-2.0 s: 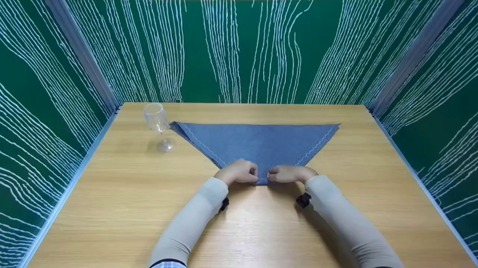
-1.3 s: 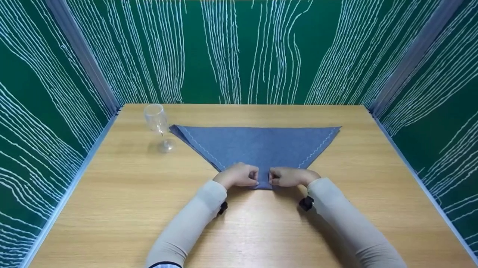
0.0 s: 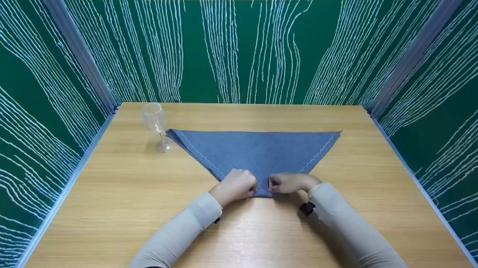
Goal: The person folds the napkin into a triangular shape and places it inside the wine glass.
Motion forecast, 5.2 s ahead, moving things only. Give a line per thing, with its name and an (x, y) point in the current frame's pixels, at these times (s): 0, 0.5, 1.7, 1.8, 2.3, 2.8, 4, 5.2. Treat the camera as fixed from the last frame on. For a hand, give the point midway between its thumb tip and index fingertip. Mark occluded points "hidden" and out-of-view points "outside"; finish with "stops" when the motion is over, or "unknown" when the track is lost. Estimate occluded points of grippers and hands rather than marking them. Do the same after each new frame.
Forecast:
left hand: (260, 190) (259, 194) (261, 187) (261, 187) (262, 186) (261, 184) (260, 180) (262, 190)

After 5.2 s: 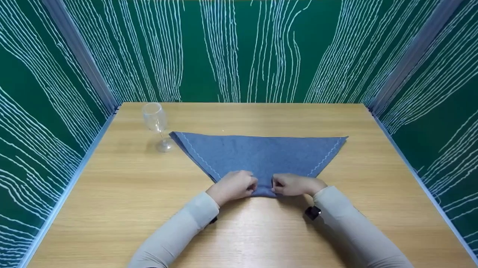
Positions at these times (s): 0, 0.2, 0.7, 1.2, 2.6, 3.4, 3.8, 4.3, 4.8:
left hand: (262, 189) (259, 191) (259, 191) (260, 186) (261, 184) (260, 178) (259, 178) (259, 177) (260, 183)
right hand: (284, 189) (284, 188) (284, 188) (284, 187) (284, 189) (286, 183) (284, 178) (285, 178) (287, 183)

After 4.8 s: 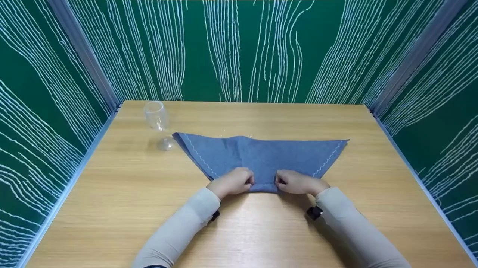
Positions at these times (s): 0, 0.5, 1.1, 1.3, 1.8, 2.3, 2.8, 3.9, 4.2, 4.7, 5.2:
left hand: (260, 182) (261, 188) (260, 194) (260, 190) (260, 186) (258, 183) stops

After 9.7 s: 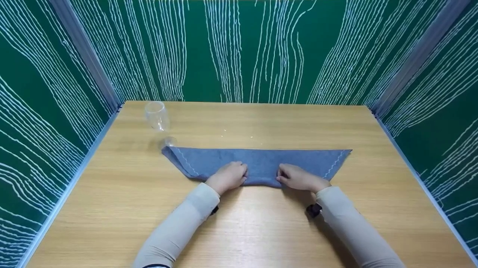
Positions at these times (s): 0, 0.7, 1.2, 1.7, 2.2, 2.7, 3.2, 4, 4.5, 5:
left hand: (254, 175) (253, 182) (252, 177) (254, 175) (257, 171) (256, 173) (253, 172) (254, 166) (254, 163) (254, 168)

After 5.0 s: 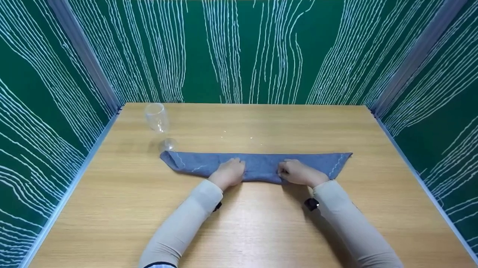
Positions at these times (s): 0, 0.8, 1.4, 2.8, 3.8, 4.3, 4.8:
left hand: (254, 168) (253, 173) (249, 178) (250, 173) (251, 173) (250, 174) (253, 170)

